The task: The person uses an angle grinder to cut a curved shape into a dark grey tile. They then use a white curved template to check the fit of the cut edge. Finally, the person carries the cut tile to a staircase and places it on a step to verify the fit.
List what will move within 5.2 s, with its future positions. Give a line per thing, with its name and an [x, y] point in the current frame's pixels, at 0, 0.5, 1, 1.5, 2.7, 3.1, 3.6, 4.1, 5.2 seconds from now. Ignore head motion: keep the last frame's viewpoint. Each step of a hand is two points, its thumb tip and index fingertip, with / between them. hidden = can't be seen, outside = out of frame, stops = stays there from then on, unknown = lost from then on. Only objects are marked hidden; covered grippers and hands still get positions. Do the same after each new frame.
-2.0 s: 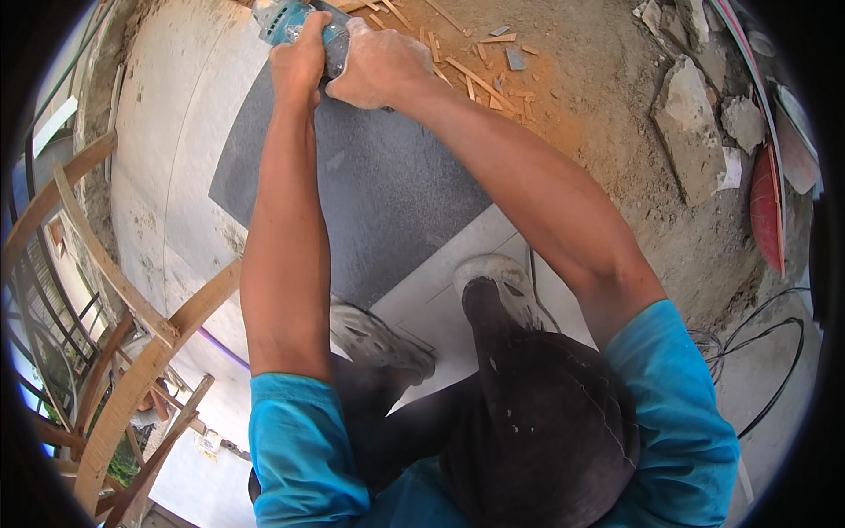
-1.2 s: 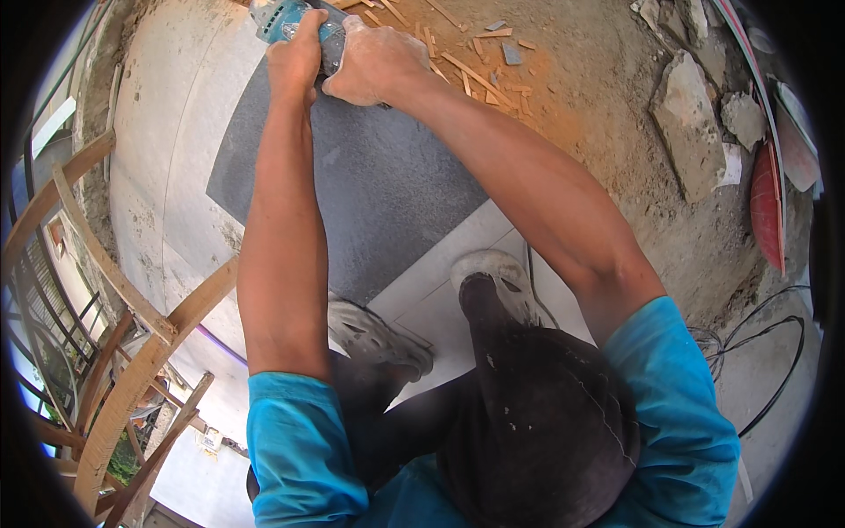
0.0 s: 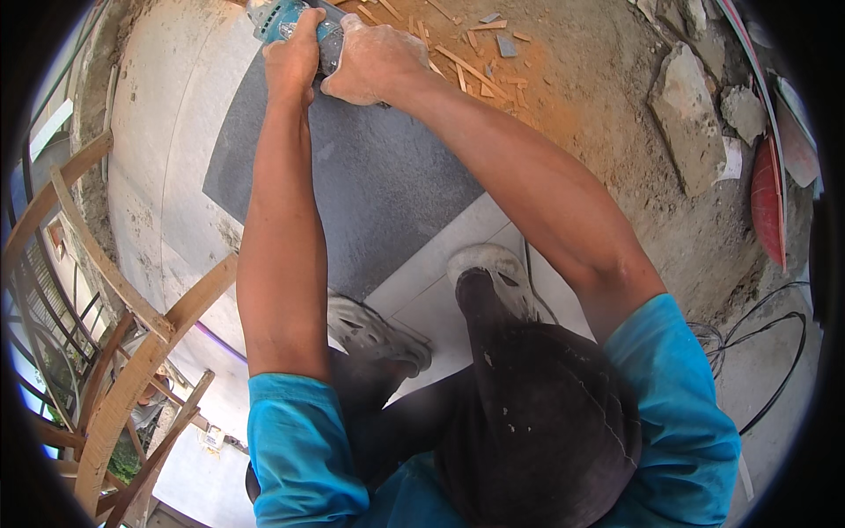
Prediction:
teal angle grinder: [301, 28] [302, 30] [304, 29] [306, 33] [314, 37] [318, 38] [322, 40] [326, 44] [338, 51]
left hand: [320, 15]/[312, 37] [317, 19]/[306, 41] [324, 14]/[318, 34] [328, 18]/[320, 39] [335, 21]/[328, 41] [338, 23]/[329, 43] [342, 25]/[330, 46] [347, 28]/[337, 49] unknown
right hand: [347, 80]/[358, 41] [348, 83]/[359, 44] [349, 83]/[360, 43] [352, 87]/[365, 47] [360, 93]/[372, 51] [363, 96]/[375, 56] [367, 98]/[379, 56] [372, 103]/[382, 61] [385, 109]/[394, 66]

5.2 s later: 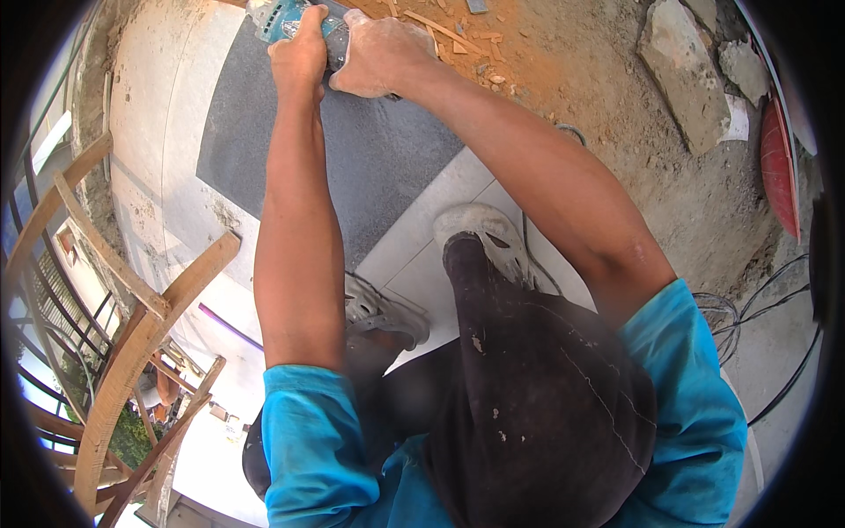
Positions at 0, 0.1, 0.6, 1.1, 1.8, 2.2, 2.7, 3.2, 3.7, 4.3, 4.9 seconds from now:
teal angle grinder: [305, 26] [306, 27] [310, 29] [315, 33] [322, 37] [325, 38] [330, 41] [336, 43] [343, 47] [351, 51] [359, 56]
right hand: [354, 74]/[363, 35] [355, 75]/[363, 36] [350, 82]/[364, 34] [358, 87]/[370, 38] [365, 91]/[375, 37] [378, 88]/[382, 45] [385, 89]/[387, 42] [392, 94]/[391, 47] [395, 100]/[400, 52] [398, 114]/[406, 55] [410, 112]/[416, 63]

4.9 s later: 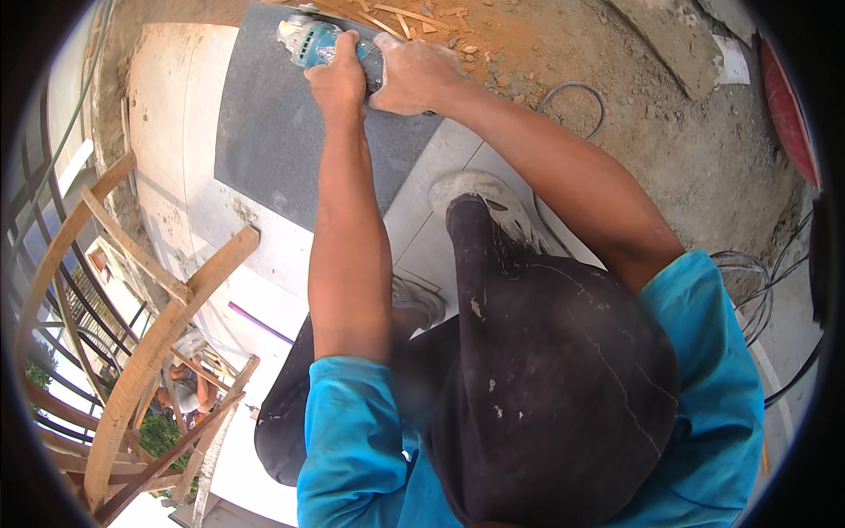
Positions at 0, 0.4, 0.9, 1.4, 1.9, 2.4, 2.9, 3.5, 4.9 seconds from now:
teal angle grinder: [338, 51] [342, 53] [348, 54] [354, 56] [361, 58] [366, 61] [371, 64] [378, 66] [399, 80]
left hand: [351, 36]/[329, 62] [356, 37]/[333, 65] [362, 40]/[332, 69] [369, 40]/[335, 71] [375, 44]/[340, 74] [381, 45]/[346, 77] [388, 49]/[349, 79] [395, 54]/[347, 89] [419, 67]/[366, 100]
right hand: [389, 92]/[389, 48] [394, 95]/[395, 51] [399, 99]/[401, 57] [403, 105]/[407, 58] [411, 106]/[415, 68] [417, 111]/[421, 71] [425, 113]/[429, 74] [432, 119]/[432, 70] [452, 138]/[449, 75]

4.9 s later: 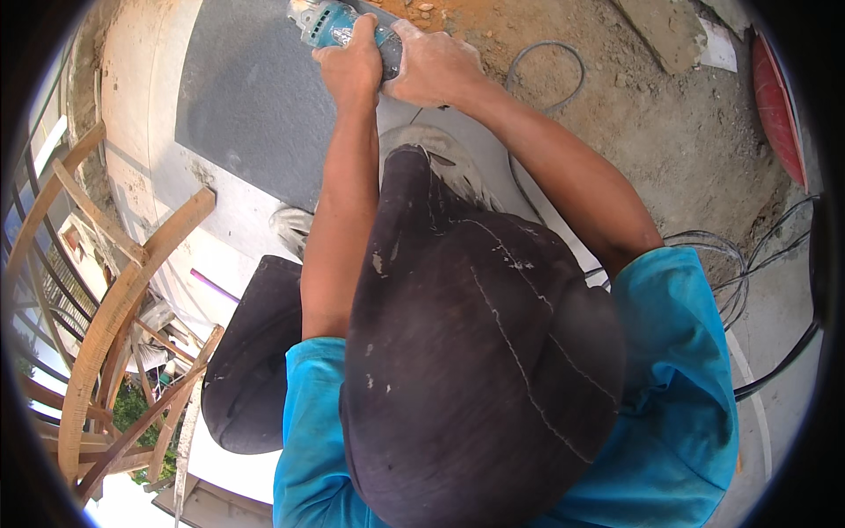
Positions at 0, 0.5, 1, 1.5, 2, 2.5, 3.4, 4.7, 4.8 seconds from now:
teal angle grinder: [350, 33] [358, 33] [364, 36] [370, 39] [376, 42] [380, 46] [395, 51] [409, 57] [409, 58]
left hand: [369, 19]/[321, 55] [378, 22]/[335, 51] [388, 21]/[346, 49] [395, 24]/[352, 52] [399, 33]/[353, 59] [406, 36]/[358, 61] [423, 39]/[373, 67] [434, 48]/[375, 75] [434, 49]/[377, 75]
right hand: [398, 87]/[401, 27] [406, 86]/[413, 40] [415, 91]/[418, 34] [423, 95]/[425, 37] [431, 98]/[433, 48] [437, 102]/[438, 47] [440, 114]/[448, 50] [451, 116]/[462, 57] [455, 116]/[463, 59]

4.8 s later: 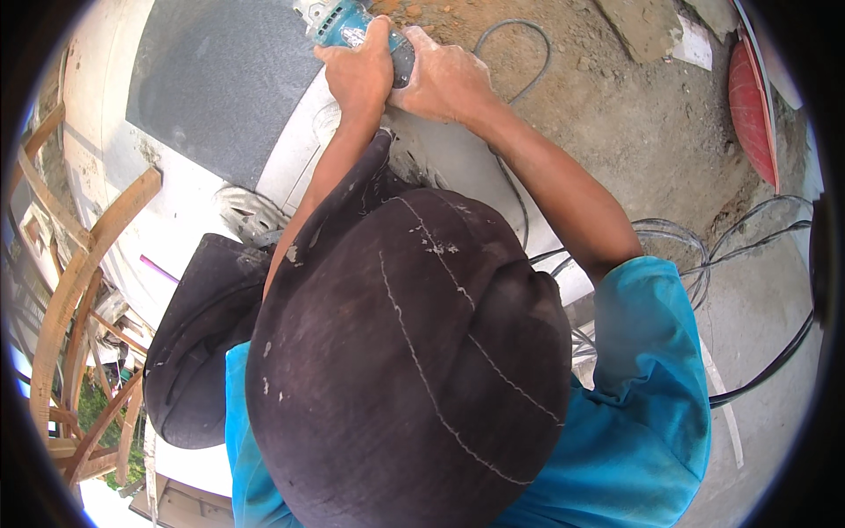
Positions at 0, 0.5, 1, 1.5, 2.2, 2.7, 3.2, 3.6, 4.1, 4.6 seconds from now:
teal angle grinder: [358, 32] [362, 35] [365, 39] [361, 14] outside [625, 41] [655, 116] [650, 108] [648, 95] [648, 95]
dark grey tile: [226, 62] [226, 62] [226, 62] [226, 62] [226, 62] [226, 62] [226, 62] [226, 62] [228, 47] [182, 64]
left hand: [385, 22]/[326, 50] [389, 26]/[326, 54] [395, 28]/[331, 58] [424, 27]/[358, 30] [470, 118]/[446, 50] [319, 48]/[318, 43] [211, 104]/[203, 110] [206, 152]/[215, 166] [218, 157]/[223, 176] [157, 204]/[174, 189]
right hand: [401, 90]/[415, 34] [406, 94]/[418, 39] [410, 96]/[422, 43] [411, 86]/[437, 37] [456, 44]/[481, 18] [557, 69]/[599, 80] [608, 104]/[640, 143] [608, 101]/[638, 140] [364, 20]/[384, 16] outside

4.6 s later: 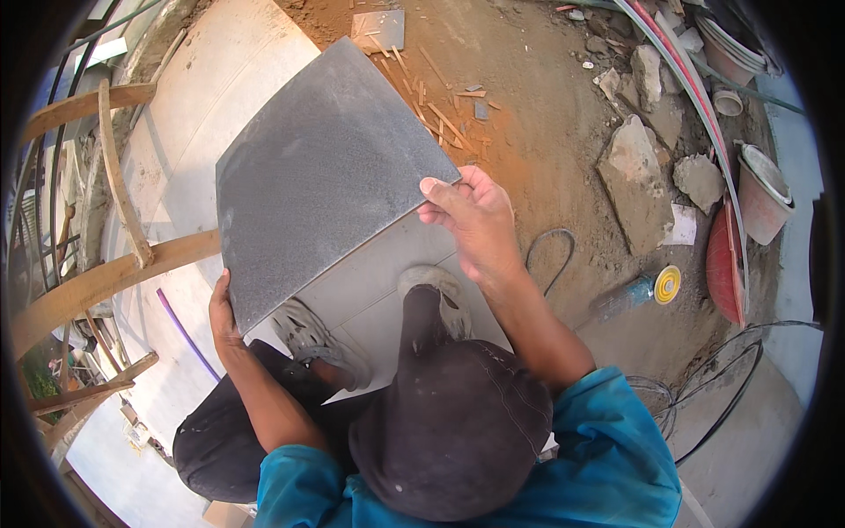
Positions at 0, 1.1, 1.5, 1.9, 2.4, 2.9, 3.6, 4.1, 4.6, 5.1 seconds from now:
dark grey tile: [322, 178] [248, 140] [249, 142] [247, 144] [246, 144] [255, 142] [341, 170] stops
left hand: [223, 271]/[239, 265] [161, 266]/[171, 256] [161, 267]/[170, 258] [162, 265]/[172, 260] [162, 266]/[170, 260] [164, 268]/[173, 262] [285, 274]/[286, 276] [283, 274]/[284, 280] [282, 251]/[265, 249] [375, 222]/[345, 165]
right hand: [426, 178]/[438, 181] [313, 80]/[344, 73] [315, 84]/[344, 73] [322, 87]/[348, 74] [322, 85]/[348, 73] [326, 92]/[353, 78] [469, 210]/[469, 202] [463, 214]/[463, 211] [454, 219]/[457, 214] [568, 119]/[567, 128]

